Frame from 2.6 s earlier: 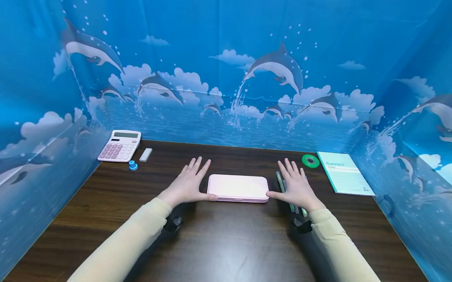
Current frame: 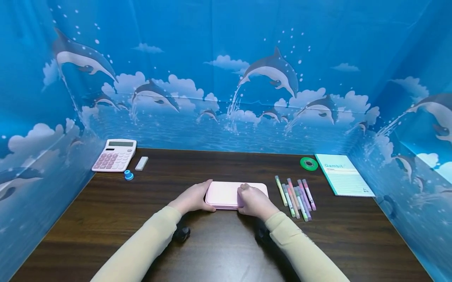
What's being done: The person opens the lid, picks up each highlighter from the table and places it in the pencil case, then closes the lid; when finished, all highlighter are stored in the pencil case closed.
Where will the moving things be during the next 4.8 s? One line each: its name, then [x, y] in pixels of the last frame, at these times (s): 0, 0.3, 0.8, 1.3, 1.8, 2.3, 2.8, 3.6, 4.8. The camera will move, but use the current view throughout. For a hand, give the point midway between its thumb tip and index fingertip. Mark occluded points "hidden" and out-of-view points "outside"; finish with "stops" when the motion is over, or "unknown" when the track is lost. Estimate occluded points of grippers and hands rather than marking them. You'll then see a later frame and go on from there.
right hand: [235, 203] [235, 203] [236, 205] [235, 205] [234, 202] [235, 204] [237, 201] [248, 183] [261, 167]

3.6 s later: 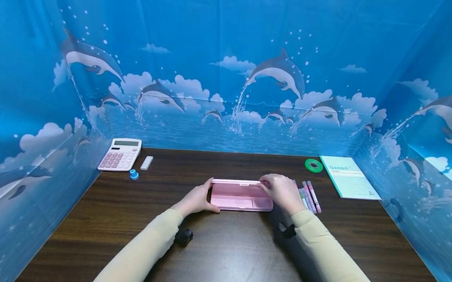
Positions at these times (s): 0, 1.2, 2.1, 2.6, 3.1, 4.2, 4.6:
pink pencil case: [242, 196] [242, 188] [242, 187] stops
right hand: [253, 184] [266, 168] [266, 164] [264, 164] [270, 168] [313, 197] [314, 200]

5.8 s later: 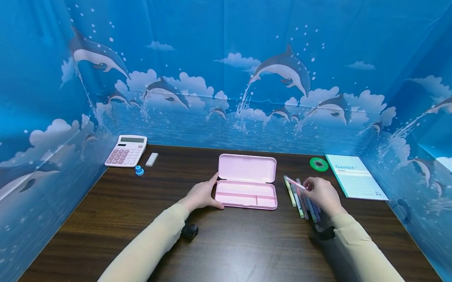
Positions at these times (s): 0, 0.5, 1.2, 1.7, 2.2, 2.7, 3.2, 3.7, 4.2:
pink highlighter: [298, 185] [272, 185] [245, 185] stops
right hand: [298, 190] [273, 188] [248, 187] [247, 185] [261, 185] [280, 187] [299, 192] [310, 197] [315, 199]

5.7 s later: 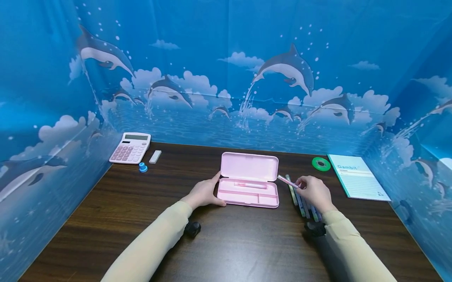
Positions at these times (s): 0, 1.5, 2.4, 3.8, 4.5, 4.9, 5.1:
purple highlighter: [290, 183] [249, 188] stops
lavender highlighter: [314, 202] [314, 202] hidden [316, 202] [319, 197] [313, 193] [308, 191]
right hand: [291, 189] [252, 186] [278, 186] [312, 201] [318, 203] [313, 197] [308, 195]

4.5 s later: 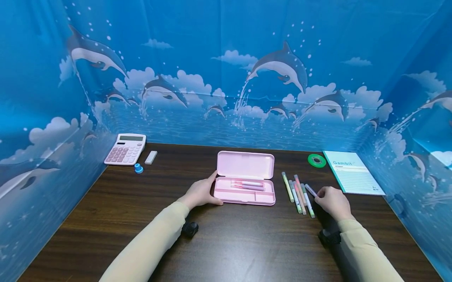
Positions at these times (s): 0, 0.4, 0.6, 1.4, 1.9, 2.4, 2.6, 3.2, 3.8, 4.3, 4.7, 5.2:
lavender highlighter: [314, 193] [309, 189] [304, 187] [274, 183] [252, 183] [242, 184] [241, 186] [248, 187] stops
right hand: [314, 199] [309, 194] [303, 192] [274, 187] [257, 188] [245, 189] [242, 188] [257, 185] [282, 187] [301, 195] [303, 197] [310, 200]

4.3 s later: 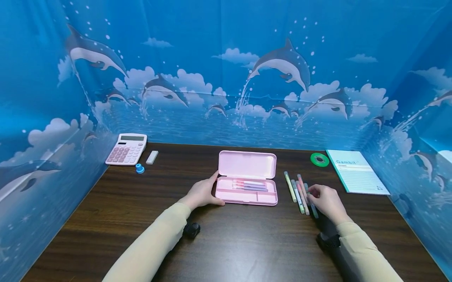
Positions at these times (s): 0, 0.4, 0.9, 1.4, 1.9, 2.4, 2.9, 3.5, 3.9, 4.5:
pale green highlighter: [311, 202] [312, 201] [314, 196] [313, 192] [298, 187] [277, 186] [257, 185] [247, 185] [247, 185] [252, 187]
right hand: [303, 195] [306, 198] [313, 200] [313, 197] [296, 190] [278, 189] [258, 187] [244, 186] [247, 185] [265, 184]

